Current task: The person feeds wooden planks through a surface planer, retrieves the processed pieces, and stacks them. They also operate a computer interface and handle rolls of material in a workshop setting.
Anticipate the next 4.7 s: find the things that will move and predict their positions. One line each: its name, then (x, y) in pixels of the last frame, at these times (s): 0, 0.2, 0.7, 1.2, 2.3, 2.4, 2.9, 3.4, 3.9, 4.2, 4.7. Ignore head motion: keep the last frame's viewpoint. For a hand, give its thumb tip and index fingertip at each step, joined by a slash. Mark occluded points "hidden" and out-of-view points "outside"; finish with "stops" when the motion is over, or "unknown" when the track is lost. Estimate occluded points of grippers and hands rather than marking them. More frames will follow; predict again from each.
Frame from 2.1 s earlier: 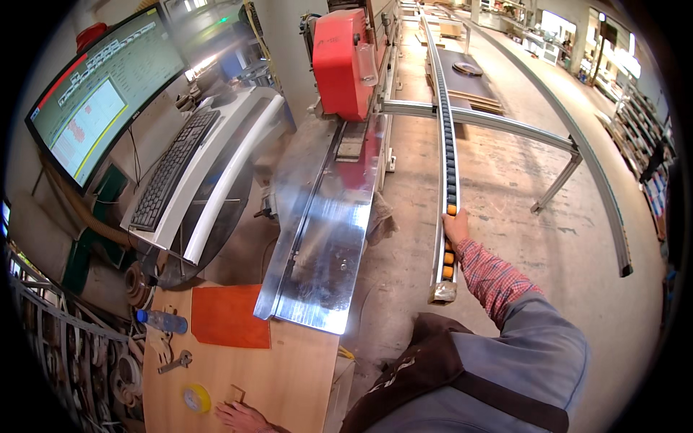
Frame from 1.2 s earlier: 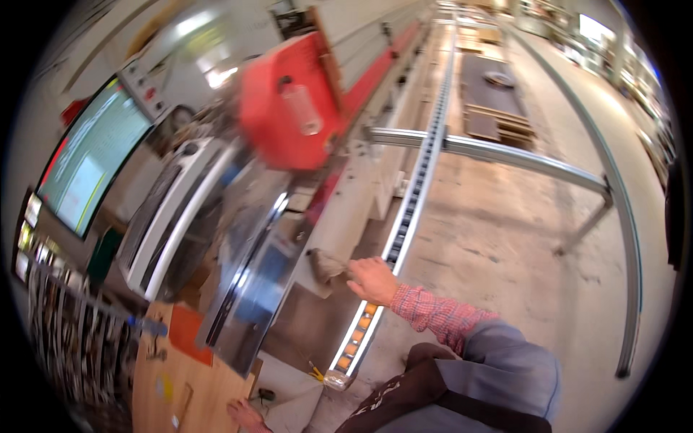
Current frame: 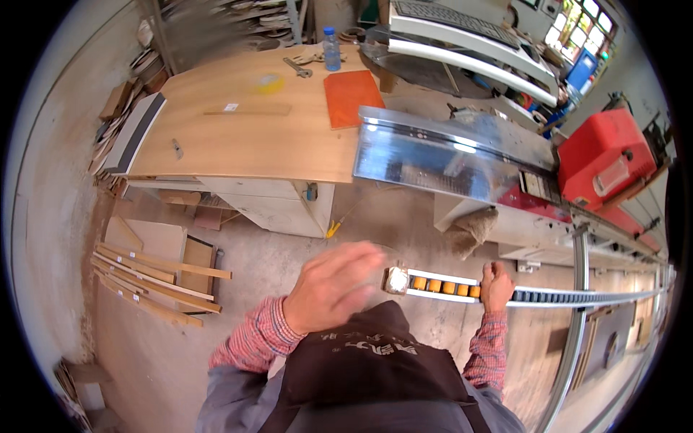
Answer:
left hand: (363, 285)/(375, 259) (339, 314)/(337, 298) (374, 162)/(375, 143) (406, 119)/(399, 109) (414, 127)/(407, 121) stops
right hand: (487, 267)/(492, 267) (480, 267)/(485, 266) (472, 260)/(477, 264) (471, 260)/(475, 266) (524, 104)/(526, 94) (532, 76)/(537, 69) (528, 53)/(539, 53) (519, 47)/(526, 46) stops

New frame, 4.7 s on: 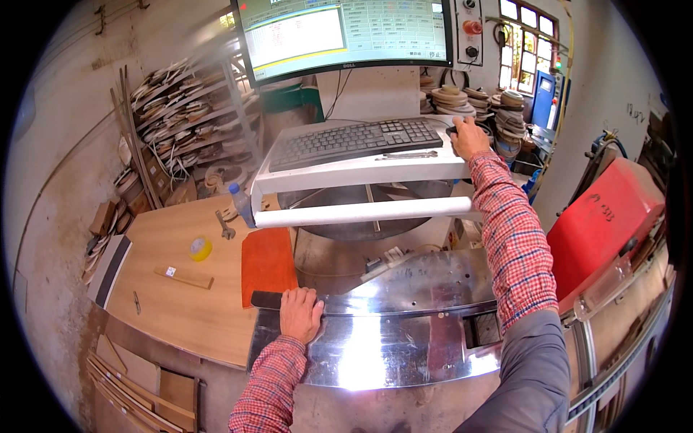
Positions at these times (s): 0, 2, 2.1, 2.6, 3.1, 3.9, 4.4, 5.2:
right hand: (454, 134)/(456, 124) (454, 134)/(458, 125) (454, 133)/(458, 124) (454, 134)/(457, 126) (456, 125)/(460, 117) outside unknown

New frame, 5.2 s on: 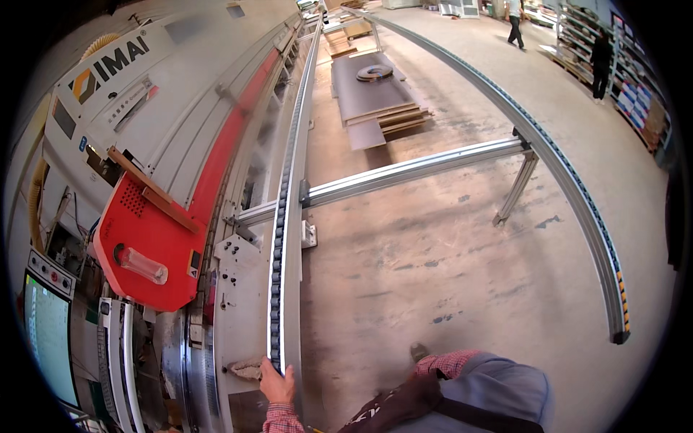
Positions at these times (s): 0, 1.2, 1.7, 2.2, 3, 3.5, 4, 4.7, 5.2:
left hand: (289, 368)/(266, 358) (292, 363)/(268, 351) (289, 352)/(268, 343) (532, 335)/(538, 309) unknown

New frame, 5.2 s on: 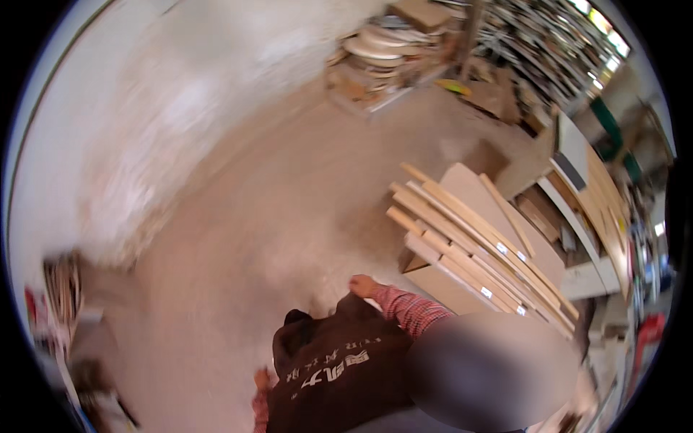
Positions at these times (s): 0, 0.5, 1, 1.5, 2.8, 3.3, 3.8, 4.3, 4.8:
short wooden strip with white label: hidden (616, 226) (616, 226) (616, 226) (616, 226) (616, 226) (617, 229) (607, 211) (576, 149)
left hand: (274, 366)/(270, 364) (253, 195)/(251, 201) (321, 100)/(322, 103) (378, 107)/(376, 110) (515, 115)/(513, 116) (543, 135)/(540, 134) (558, 141)/(554, 141) (555, 149)/(552, 149) (549, 143)/(546, 143)
right hand: (350, 288)/(351, 287) (333, 207)/(335, 209) (380, 134)/(379, 138) (471, 88)/(471, 91) (578, 170)/(580, 175) (580, 202)/(580, 206) (599, 234)/(600, 240) (586, 210)/(586, 214) (555, 139)/(555, 141)

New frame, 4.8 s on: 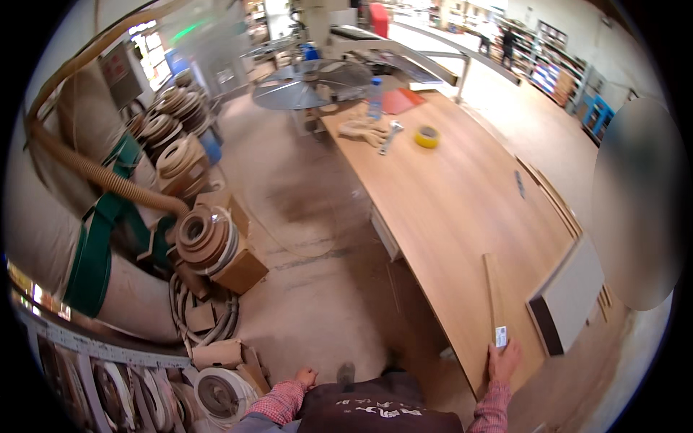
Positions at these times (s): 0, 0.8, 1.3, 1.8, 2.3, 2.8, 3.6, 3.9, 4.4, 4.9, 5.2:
short wooden strip with white label: (497, 306) (564, 400) (556, 371) (581, 303) (576, 289) (578, 288) (600, 287) (600, 287) hidden hidden hidden
left hand: (318, 370)/(316, 373) (419, 333)/(415, 328) (418, 339)/(406, 337) (503, 331)/(488, 323) (554, 314)/(551, 302) (558, 317)/(554, 305) (573, 304)/(570, 295) (534, 388)/(528, 383) outside outside (406, 419)/(398, 413)
right hand: (493, 348)/(511, 340) (546, 412)/(542, 412) (544, 382)/(544, 387) (572, 320)/(576, 321) (568, 300)/(574, 293) (568, 294)/(573, 286) (596, 258)/(601, 242) (559, 271)/(562, 255) (564, 260)/(566, 248) (574, 263)/(579, 258) (571, 279)/(578, 275)

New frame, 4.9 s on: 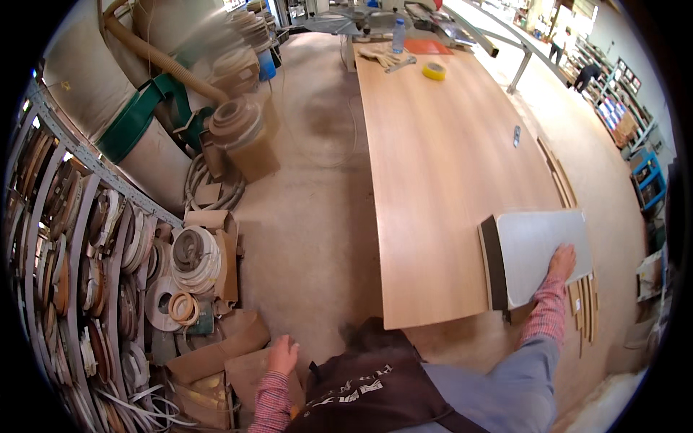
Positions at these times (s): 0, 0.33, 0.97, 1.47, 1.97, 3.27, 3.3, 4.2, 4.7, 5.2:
left hand: (298, 345)/(290, 338) (323, 317)/(321, 310) (264, 225)/(263, 222) (287, 145)/(286, 146) (306, 120)/(310, 122) (259, 69)/(259, 73) (261, 68)/(260, 72) (280, 33)/(280, 34) (286, 25)/(286, 26) (302, 18)/(301, 21)
right hand: (561, 245)/(569, 245) (554, 261)/(564, 263) (459, 222)/(472, 227) (450, 249)/(467, 258) (429, 134)/(439, 137) outside outside outside outside outside

